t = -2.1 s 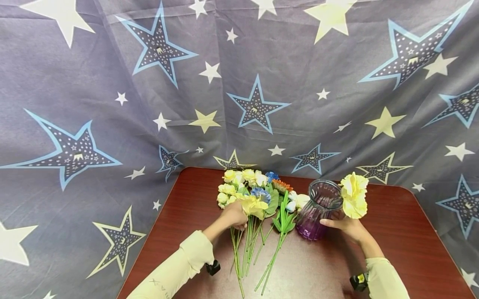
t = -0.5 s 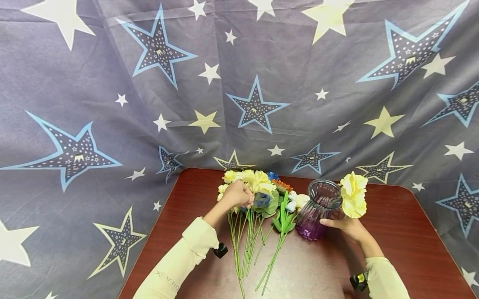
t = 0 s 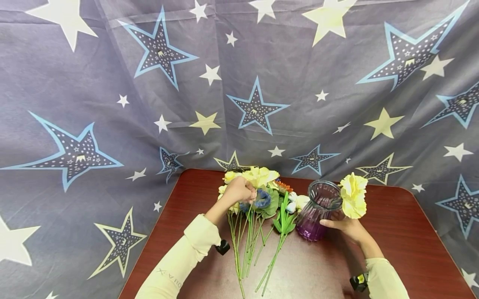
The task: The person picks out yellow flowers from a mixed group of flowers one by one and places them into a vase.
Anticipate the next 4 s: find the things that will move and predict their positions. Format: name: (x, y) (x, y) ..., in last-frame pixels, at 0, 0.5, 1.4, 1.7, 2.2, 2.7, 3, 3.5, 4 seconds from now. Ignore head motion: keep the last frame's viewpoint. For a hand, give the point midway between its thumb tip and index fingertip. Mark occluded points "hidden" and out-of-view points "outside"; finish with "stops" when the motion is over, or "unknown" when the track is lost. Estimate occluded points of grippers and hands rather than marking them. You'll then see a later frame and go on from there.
large yellow flower: (261, 177) (264, 172) (268, 168) (268, 165) (270, 159) (273, 155) (273, 156) (277, 155) (281, 153)
left hand: (249, 195) (253, 190) (257, 186) (257, 184) (255, 179) (255, 173) (257, 175) (262, 173) (265, 171)

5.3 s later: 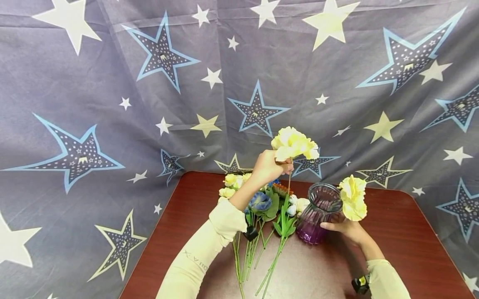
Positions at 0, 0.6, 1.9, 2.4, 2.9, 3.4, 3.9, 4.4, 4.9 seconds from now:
large yellow flower: (294, 145) (298, 136) (310, 136) (315, 140) (321, 148) (324, 155) (322, 159) (324, 161) (326, 164)
left hand: (284, 166) (289, 158) (301, 157) (305, 161) (309, 168) (310, 174) (308, 178) stops

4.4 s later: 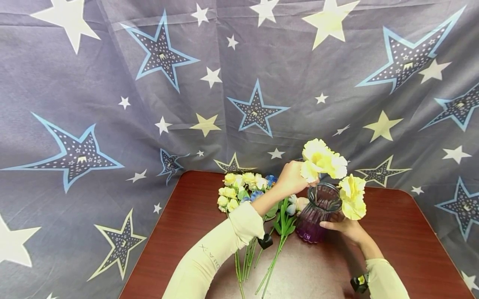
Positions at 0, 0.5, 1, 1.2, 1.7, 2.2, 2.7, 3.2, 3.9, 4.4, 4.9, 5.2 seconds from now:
large yellow flower: (323, 160) (326, 163) (327, 169) (327, 171) (326, 170) (320, 167) (319, 166) (321, 167) (327, 179) (327, 179) (324, 181) (322, 183)

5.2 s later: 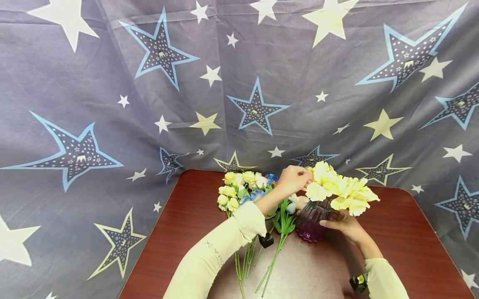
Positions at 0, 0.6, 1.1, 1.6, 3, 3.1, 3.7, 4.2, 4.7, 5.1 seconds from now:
left hand: (304, 177) (295, 174) (278, 172) (266, 174) (246, 185) (244, 186) (226, 193) (224, 201) (224, 211) (229, 218)

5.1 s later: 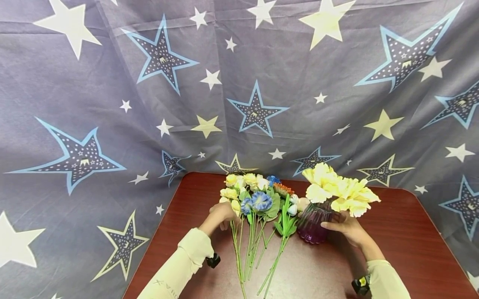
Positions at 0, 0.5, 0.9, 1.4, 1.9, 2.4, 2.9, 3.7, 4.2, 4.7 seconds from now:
spray of small yellow roses: (235, 190) (235, 190) (235, 190) (234, 190) (234, 189) (234, 189) (234, 189) (233, 185) (232, 180) (234, 175)
left hand: (230, 220) (232, 225) (234, 226) (231, 223) (230, 227) (231, 229) (230, 231) (226, 227) (226, 222) (228, 218)

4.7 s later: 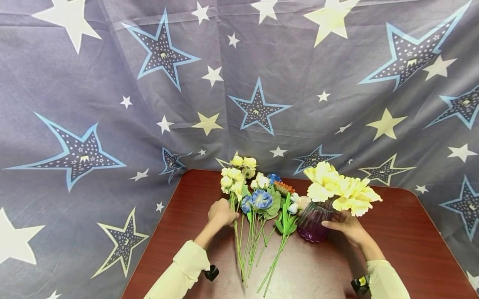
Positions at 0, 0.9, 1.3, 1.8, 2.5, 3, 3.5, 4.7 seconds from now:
spray of small yellow roses: (237, 174) (240, 175) (239, 171) (241, 168) (246, 161) (247, 161) (248, 159) (254, 146)
left hand: (229, 216) (229, 214) (228, 213) (230, 210) (233, 204) (235, 204) (235, 204) (241, 195)

